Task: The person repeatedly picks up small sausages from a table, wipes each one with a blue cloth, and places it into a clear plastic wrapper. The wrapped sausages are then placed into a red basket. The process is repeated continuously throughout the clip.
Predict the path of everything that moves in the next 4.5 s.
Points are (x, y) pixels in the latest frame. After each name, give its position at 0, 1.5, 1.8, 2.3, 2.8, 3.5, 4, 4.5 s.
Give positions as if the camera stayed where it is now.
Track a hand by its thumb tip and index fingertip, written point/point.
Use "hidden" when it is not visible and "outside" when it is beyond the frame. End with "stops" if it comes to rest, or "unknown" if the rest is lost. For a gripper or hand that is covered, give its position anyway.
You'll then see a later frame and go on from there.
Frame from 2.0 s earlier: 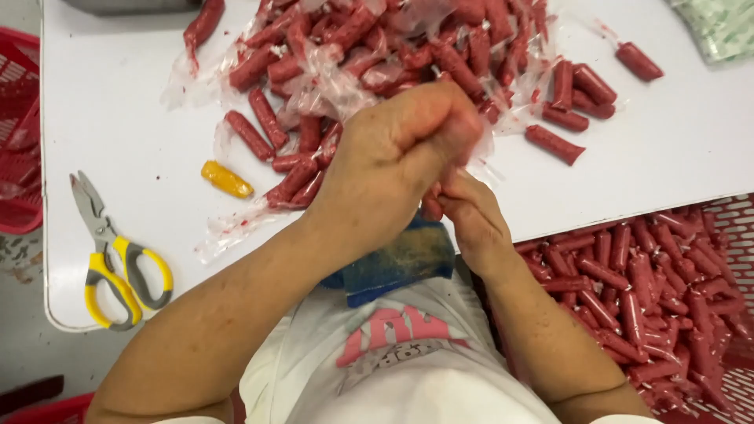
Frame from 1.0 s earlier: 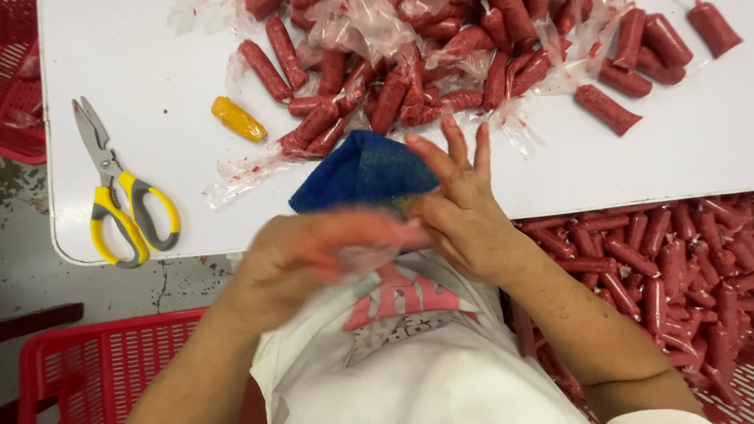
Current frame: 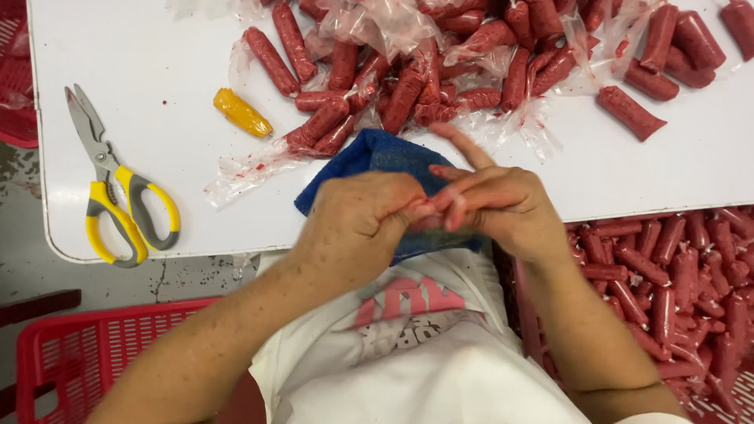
red sausage in clear wrapper: (434, 217) hidden (442, 213) (453, 227) (537, 155) (683, 28) stops
red sausage in clear wrapper: (320, 122) (320, 122) (320, 122) (320, 122) (320, 122) (287, 137) (336, 225) (380, 305)
left hand: (433, 204)/(427, 218) (474, 214)/(474, 211) (442, 208)/(426, 152) (467, 127)/(461, 136) (253, 147)/(243, 126) (279, 94)/(249, 73) (249, 147)/(317, 139) (376, 321)/(376, 323)
right hand: (441, 220)/(441, 223) (428, 192)/(425, 174) (451, 180)/(436, 180) (455, 184)/(435, 195) (574, 67)/(573, 81) (327, 112)/(308, 90) (369, 173)/(349, 172) (420, 332)/(410, 338)

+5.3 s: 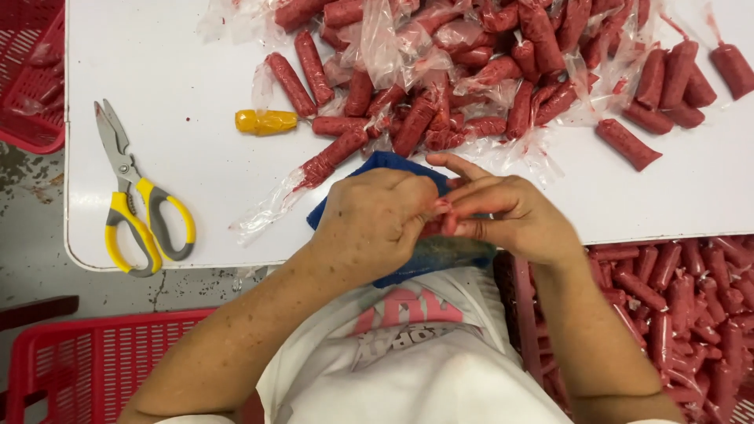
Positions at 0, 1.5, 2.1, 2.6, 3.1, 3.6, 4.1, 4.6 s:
red sausage in clear wrapper: (454, 212) hidden hidden hidden (696, 169) stops
red sausage in clear wrapper: (333, 155) (333, 155) (333, 155) (333, 155) (438, 162) (421, 223) (413, 229) (396, 208)
left hand: (443, 205)/(434, 206) outside (491, 294)/(506, 279) (262, 207)/(259, 187) (398, 114)/(380, 132) (369, 328)/(369, 323) (383, 297)/(390, 321) (435, 233)/(441, 261)
right hand: (444, 233)/(443, 228) (649, 117)/(600, 140) (510, 275)/(495, 271) (637, 121)/(614, 118) (463, 154)/(463, 183) (419, 289)/(407, 281) (410, 291)/(399, 287) (425, 209)/(423, 207)

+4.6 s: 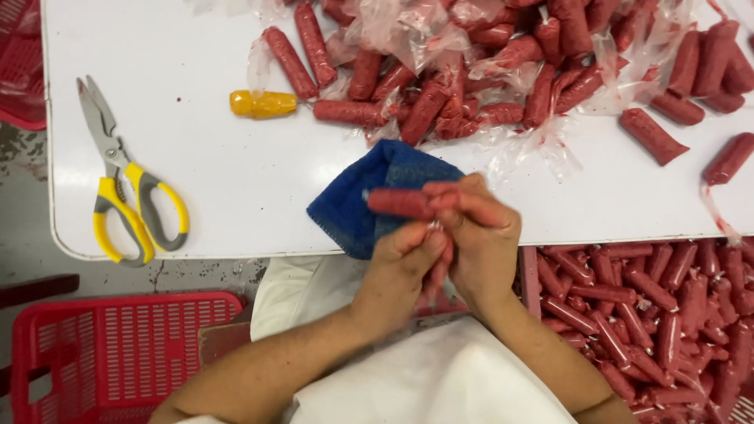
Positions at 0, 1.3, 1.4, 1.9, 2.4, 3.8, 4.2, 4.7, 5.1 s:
red sausage in clear wrapper: (403, 204) (446, 232) (450, 235) (650, 127) stops
red sausage in clear wrapper: (315, 45) (315, 45) (315, 45) hidden hidden (416, 219) (432, 224) (555, 138) (654, 69)
left hand: (444, 232)/(450, 260) (437, 209)/(439, 209) (420, 127)/(429, 119) (322, 49)/(330, 54) (302, 280)/(354, 262) (429, 246)/(396, 202) (492, 162)/(490, 173) outside (720, 25)/(657, 84)
right hand: (436, 207)/(433, 205) (413, 230)/(421, 220) (448, 199)/(442, 193) (499, 50)/outside (409, 265)/(404, 265) (422, 215)/(424, 201) (453, 213)/(444, 207) outside (561, 154)/(533, 171)

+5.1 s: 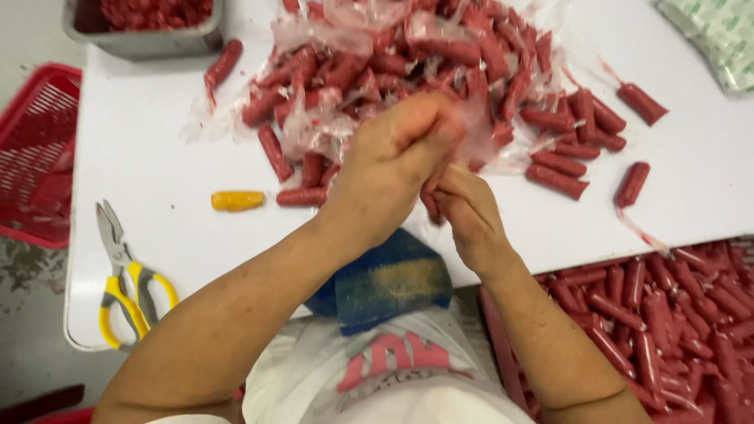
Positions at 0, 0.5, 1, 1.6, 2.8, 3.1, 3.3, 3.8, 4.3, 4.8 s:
red sausage in clear wrapper: (434, 203) (395, 291) (393, 224) hidden (388, 265) hidden hidden hidden hidden (608, 53)
red sausage in clear wrapper: (448, 49) (448, 49) (448, 49) (448, 49) (448, 49) (448, 49) (448, 49) (448, 49) (448, 49) (471, 26)
left hand: (457, 112)/(454, 145) (360, 359)/(359, 372) (393, 276)/(394, 279) (388, 279)/(371, 272) (383, 277)/(377, 272) (371, 286)/(366, 283) (355, 280)/(346, 290) (416, 280)/(435, 227) (450, 207)/(455, 219) (473, 27)/(465, 20)
right hand: (444, 196)/(436, 211) (393, 337)/(383, 345) (393, 254)/(392, 251) (395, 278)/(379, 263) (374, 281)/(382, 255) (369, 278)/(374, 272) (382, 262)/(377, 262) (402, 249)/(393, 243) (436, 240)/(411, 234) (586, 58)/(594, 17)

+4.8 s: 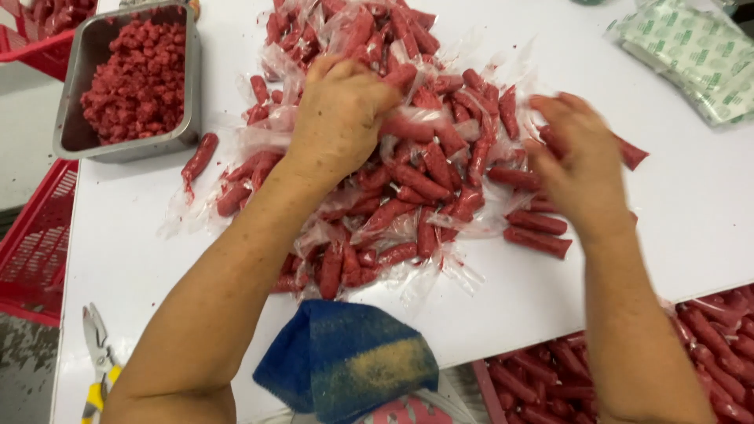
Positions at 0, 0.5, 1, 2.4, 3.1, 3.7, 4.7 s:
red sausage in clear wrapper: (570, 106) (583, 138) stops
red sausage in clear wrapper: (405, 127) (403, 345) (401, 353) hidden (381, 341) (612, 185) (612, 185)
red sausage in clear wrapper: (439, 121) (439, 121) (439, 121) (439, 121) (439, 121) (456, 276) (358, 385)
left hand: (409, 127)/(399, 122) (347, 337)/(349, 362) outside (360, 393)/(337, 366) (374, 293)/(368, 307) (440, 248)/(460, 250) outside
right hand: (525, 139)/(526, 100) (409, 327)/(409, 342) (373, 409)/(373, 411) (355, 376)/(336, 372) (392, 339)/(380, 323) (499, 253)/(475, 243) (340, 420)/(341, 418)

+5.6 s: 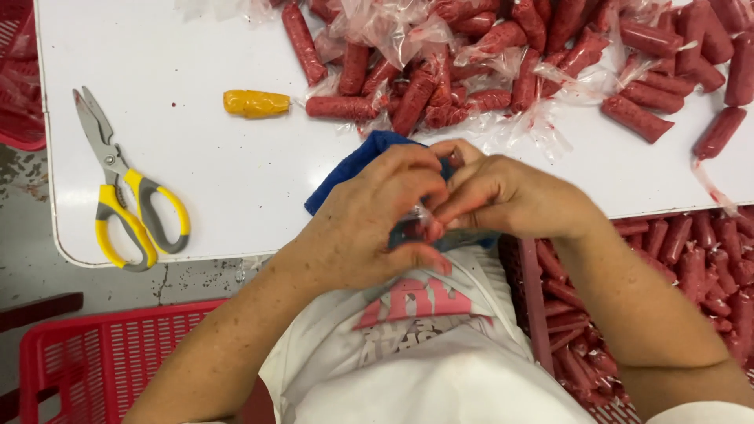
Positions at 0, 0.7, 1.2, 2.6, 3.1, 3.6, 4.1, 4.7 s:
red sausage in clear wrapper: (438, 218) (447, 201) (451, 192) (678, 84) stops
red sausage in clear wrapper: hidden hidden hidden outside (567, 116) (472, 296) (446, 168) hidden
left hand: (450, 250)/(439, 193) (458, 224)/(428, 201) (435, 188)/(423, 175) outside (416, 180)/(448, 206) (442, 296)/(422, 304) (476, 210)/(466, 215) (454, 234)/(429, 222)
right hand: (450, 230)/(430, 229) (463, 217)/(435, 197) (420, 187)/(448, 161) outside (483, 200)/(473, 203) (514, 330)/(488, 337) (474, 194)/(471, 191) (451, 213)/(442, 198)

